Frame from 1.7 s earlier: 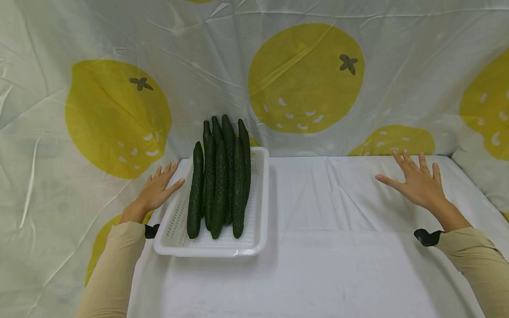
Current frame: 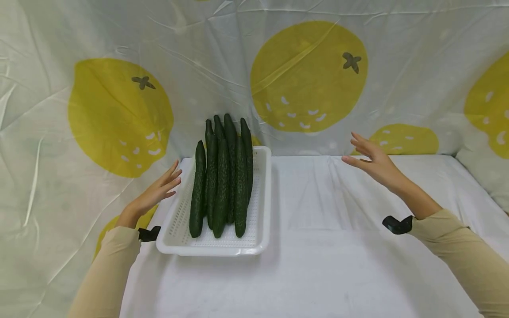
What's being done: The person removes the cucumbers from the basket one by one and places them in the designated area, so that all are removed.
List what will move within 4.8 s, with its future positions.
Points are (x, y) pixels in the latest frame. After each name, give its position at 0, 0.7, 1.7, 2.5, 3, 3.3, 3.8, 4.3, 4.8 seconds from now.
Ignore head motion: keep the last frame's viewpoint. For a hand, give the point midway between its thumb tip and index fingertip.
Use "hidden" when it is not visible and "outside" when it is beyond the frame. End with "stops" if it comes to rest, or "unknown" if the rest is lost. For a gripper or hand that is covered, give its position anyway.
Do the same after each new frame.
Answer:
left hand: (173, 171) (174, 177) (177, 182) stops
right hand: (344, 145) (300, 141) (251, 143) (234, 153) (231, 157) (230, 159) stops

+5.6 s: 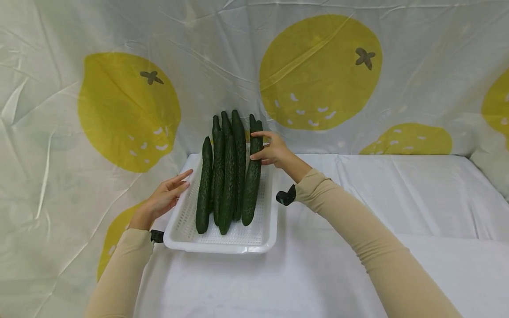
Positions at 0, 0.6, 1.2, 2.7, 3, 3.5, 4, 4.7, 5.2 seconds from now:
dark green cucumber: (254, 174) (263, 169) (281, 168) (295, 193) (296, 198) (296, 200) stops
right hand: (245, 146) (256, 138) (274, 136) (285, 164) (286, 169) (286, 173) (286, 176) stops

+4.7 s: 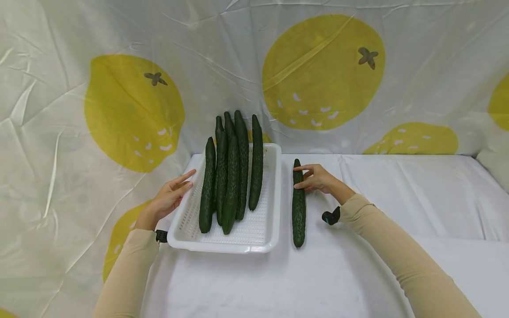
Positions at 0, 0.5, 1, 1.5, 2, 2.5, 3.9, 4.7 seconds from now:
right hand: (290, 178) (290, 178) (295, 176) (295, 157) (286, 140) (262, 136) (246, 144) (247, 147)

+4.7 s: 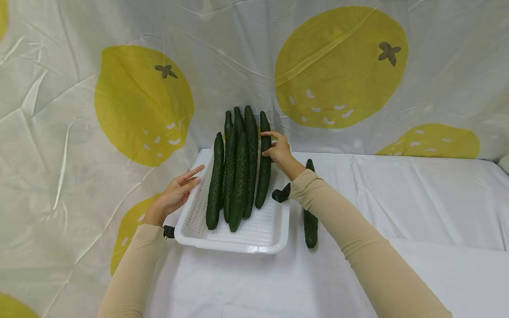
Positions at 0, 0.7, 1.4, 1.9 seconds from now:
right hand: (256, 144) (258, 143) (261, 138) (266, 134)

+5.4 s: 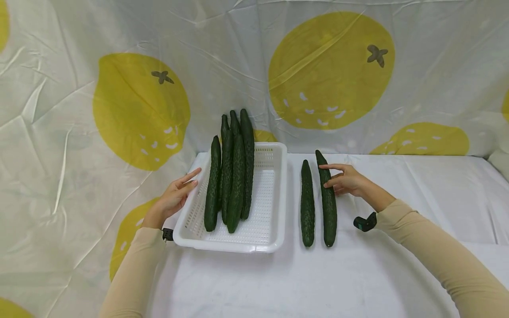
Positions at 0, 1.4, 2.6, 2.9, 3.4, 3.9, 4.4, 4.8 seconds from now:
right hand: (318, 175) (314, 180) (303, 145) (288, 141) (259, 140) (239, 149) (228, 157) (227, 160)

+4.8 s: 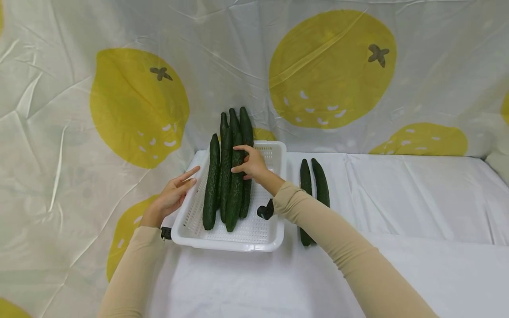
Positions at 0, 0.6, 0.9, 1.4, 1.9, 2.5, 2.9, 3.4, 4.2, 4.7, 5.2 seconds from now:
dark green cucumber: (237, 182) (237, 182) (238, 182) (240, 180) (241, 178) (256, 169) (270, 166) (289, 166) (319, 176) (332, 183) (340, 190)
right hand: (226, 159) (227, 159) (228, 159) (231, 157) (234, 152) (252, 139) (266, 135) (285, 135) (314, 145) (325, 152) (333, 162)

